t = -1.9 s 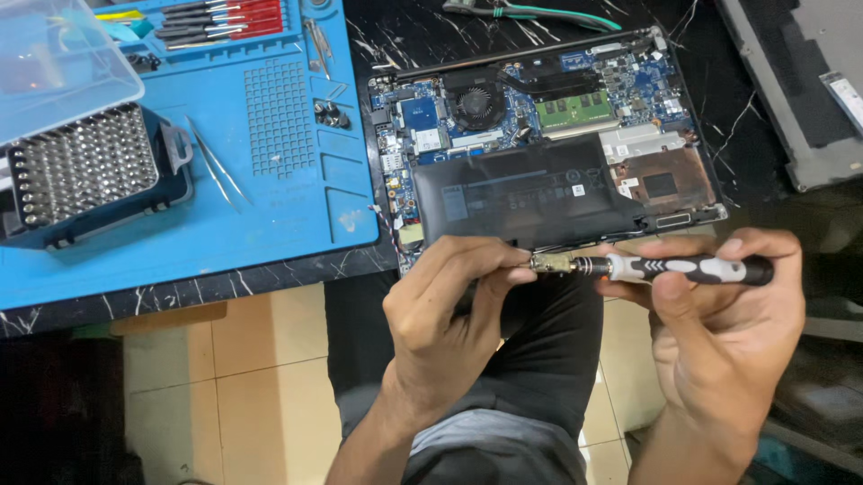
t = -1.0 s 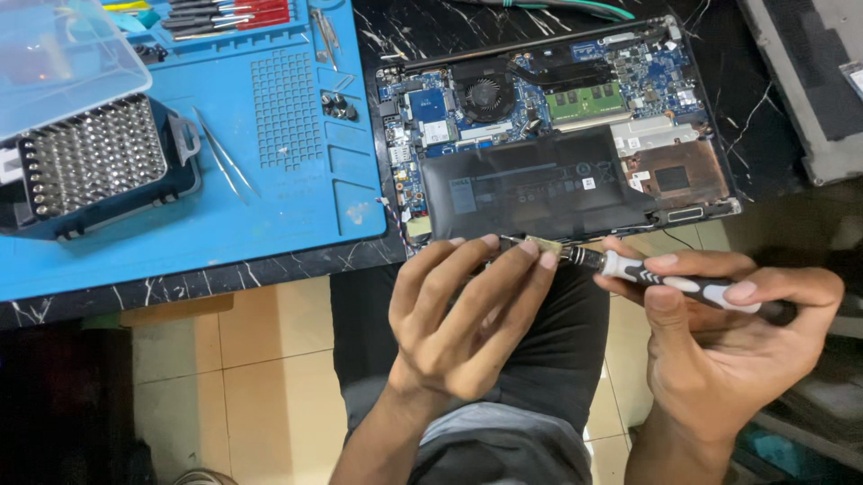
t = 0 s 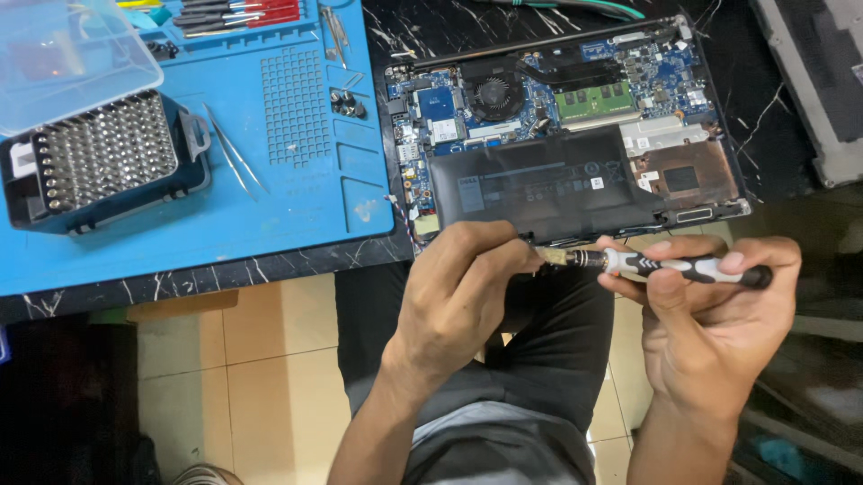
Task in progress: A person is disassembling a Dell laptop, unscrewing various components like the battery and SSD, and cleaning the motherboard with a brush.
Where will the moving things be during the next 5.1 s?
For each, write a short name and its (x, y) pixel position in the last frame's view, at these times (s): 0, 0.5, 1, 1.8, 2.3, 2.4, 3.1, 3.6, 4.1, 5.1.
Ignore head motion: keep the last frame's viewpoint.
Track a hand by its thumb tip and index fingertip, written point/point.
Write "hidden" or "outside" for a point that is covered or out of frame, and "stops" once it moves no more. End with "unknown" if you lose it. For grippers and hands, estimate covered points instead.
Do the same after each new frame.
black and white precision screwdriver: (641, 265) (639, 265) (647, 271) (640, 293) (638, 297) (640, 298) (645, 213) (607, 226) (577, 219) (577, 230)
left hand: (515, 248)/(524, 251) (505, 256)/(534, 252) (491, 247)/(500, 242) (511, 272)/(514, 268) (512, 270)/(518, 268) (515, 274)/(519, 270) (531, 252)/(523, 240) (499, 254)/(496, 259) (518, 275)/(525, 267) (514, 280)/(519, 270)
right hand: (668, 269)/(731, 264) (661, 269)/(725, 263) (679, 277)/(741, 275) (667, 306)/(733, 307) (661, 309)/(725, 316) (663, 309)/(729, 314) (636, 222)/(727, 139) (586, 253)/(617, 204) (591, 244)/(572, 219) (507, 243)/(591, 222)

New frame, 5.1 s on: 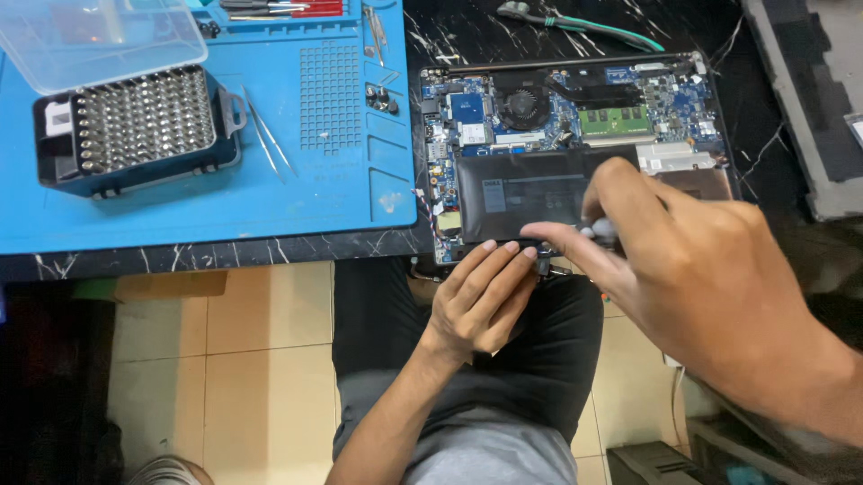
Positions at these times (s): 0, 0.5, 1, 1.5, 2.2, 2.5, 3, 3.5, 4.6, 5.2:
black and white precision screwdriver: (603, 232) (621, 221) (679, 273) (679, 303) (671, 302) (667, 310) (664, 307) (662, 305) (653, 314) (659, 333)
left hand: (532, 278)/(536, 270) (537, 272)/(540, 266) (571, 283)/(559, 265) (562, 276)/(563, 264) (552, 277)/(551, 273) (551, 284)/(552, 283) (568, 290)/(563, 291) (552, 282)/(560, 294) (546, 287)/(554, 295) (541, 306)/(559, 311)
right hand: (534, 240)/(618, 225) (605, 246)/(631, 210) (727, 275)/(770, 270) (704, 315)/(783, 337) (699, 316)/(776, 337) (690, 326)/(764, 340) (687, 324)/(758, 342) (683, 321)/(757, 337) (672, 327)/(750, 348) (682, 350)/(770, 365)

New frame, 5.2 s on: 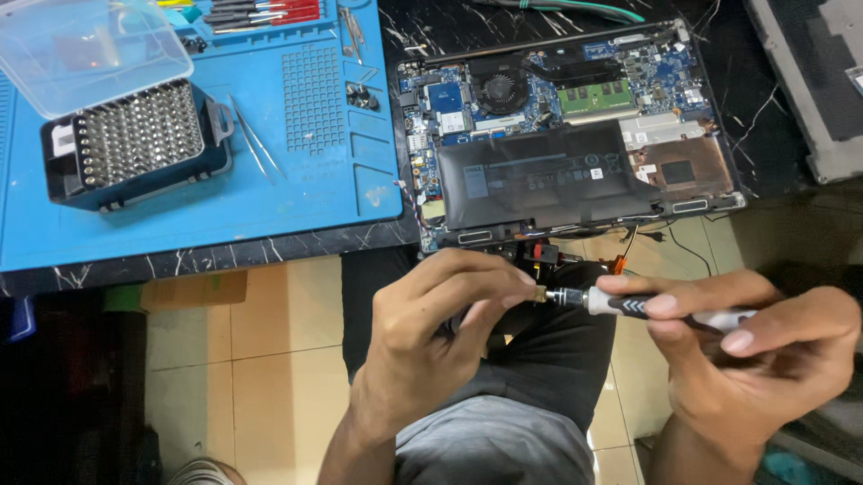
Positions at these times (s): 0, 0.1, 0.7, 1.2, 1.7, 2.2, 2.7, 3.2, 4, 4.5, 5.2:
black and white precision screwdriver: (631, 306) (634, 315) (635, 306) (634, 243) (667, 243) (665, 245) (669, 244) (669, 248) (617, 257) (622, 263) (754, 218)
left hand: (507, 285)/(524, 288) (506, 288)/(526, 300) (513, 291)/(524, 291) (528, 218)/(540, 214) (537, 215)/(539, 213) (574, 219)/(563, 214) (527, 211)/(554, 224) (508, 206)/(507, 207) (479, 214)/(484, 221) (486, 223)/(490, 229) (575, 239)/(565, 195)
right hand: (655, 321)/(742, 330) (671, 330)/(754, 342) (665, 322)/(749, 330) (662, 242)/(736, 264) (706, 248)/(771, 266) (700, 246)/(772, 272) (708, 247)/(778, 271) (710, 250)/(778, 267) (653, 267)/(714, 291) (657, 268)/(716, 293) (843, 220)/(825, 215)

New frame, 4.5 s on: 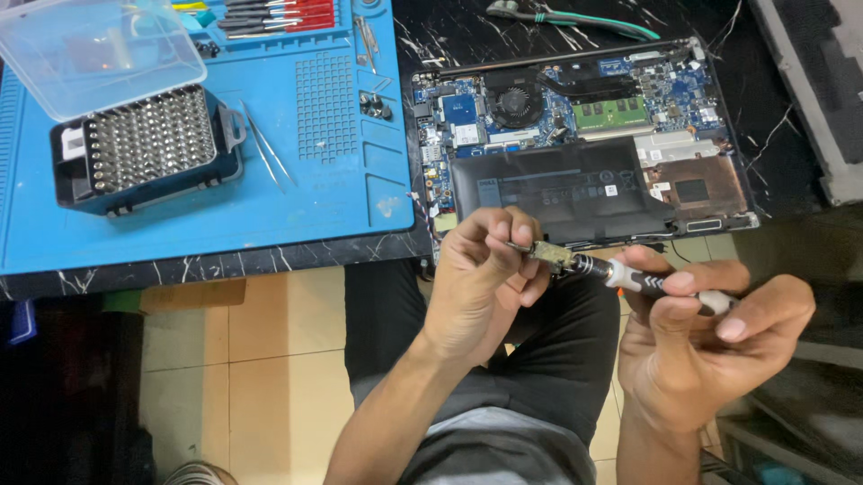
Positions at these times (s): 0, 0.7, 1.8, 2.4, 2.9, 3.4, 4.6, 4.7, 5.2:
black and white precision screwdriver: (639, 282) (773, 239) (844, 187) (784, 197) (764, 208) (785, 195) (746, 198) (759, 171) (767, 184)
left hand: (504, 239)/(507, 244) (594, 257)/(585, 213) (641, 236)/(664, 214) (649, 243)/(659, 214) (646, 246)/(657, 224) (628, 256)/(634, 249) (648, 232)/(655, 222) stops
right hand: (676, 288)/(736, 315) outside/(844, 238) (835, 175)/outside (750, 212)/(822, 164) (748, 209)/(713, 203) (775, 200)/(806, 200) (733, 231)/(729, 184) (682, 193)/(768, 149) (708, 222)/(768, 159)

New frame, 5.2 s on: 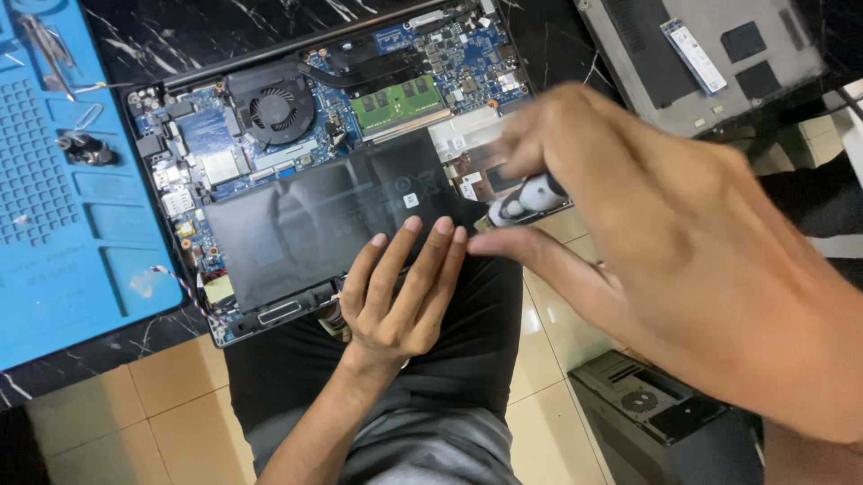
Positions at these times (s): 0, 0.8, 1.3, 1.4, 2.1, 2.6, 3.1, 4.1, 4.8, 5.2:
black and white precision screwdriver: (533, 198) (670, 175) (645, 247) (644, 252) (624, 257) (612, 255) (625, 248) (637, 248) (619, 249) (612, 244)
left hand: (456, 246)/(463, 232) (490, 270)/(464, 230) (494, 243)/(482, 195) (497, 244)/(481, 201) (467, 254)/(471, 217) (452, 251)/(463, 220) (477, 287)/(471, 271) (438, 257)/(445, 232) (442, 262)/(450, 222) (445, 253)/(450, 226)
right hand: (483, 252)/(526, 167) (650, 179)/(630, 157) (670, 246)/(726, 260) (670, 251)/(725, 267) (659, 262)/(709, 265) (643, 258)/(695, 262) (661, 254)/(702, 259) (663, 251)/(711, 263) (641, 253)/(691, 263) (639, 249)/(690, 260)

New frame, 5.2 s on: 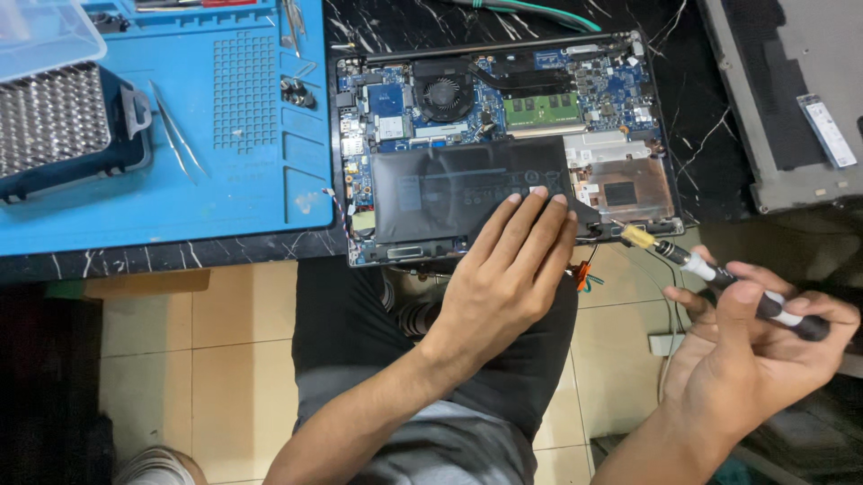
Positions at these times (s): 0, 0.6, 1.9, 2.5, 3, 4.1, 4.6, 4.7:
black and white precision screwdriver: (715, 275) (714, 276) (658, 311) (641, 314) (651, 314) (665, 329) stops
left hand: (565, 241)/(574, 220) (560, 244)/(574, 218) (559, 275)/(561, 260) (551, 281)/(565, 276) (528, 259)/(529, 266) (554, 290)/(537, 269) (567, 295)/(552, 260) (568, 302)/(553, 260)
right hand: (744, 282)/(792, 305) (740, 282)/(794, 308) (682, 315)/(744, 329) (650, 323)/(717, 342) (667, 326)/(730, 350) (702, 345)/(761, 369) stops

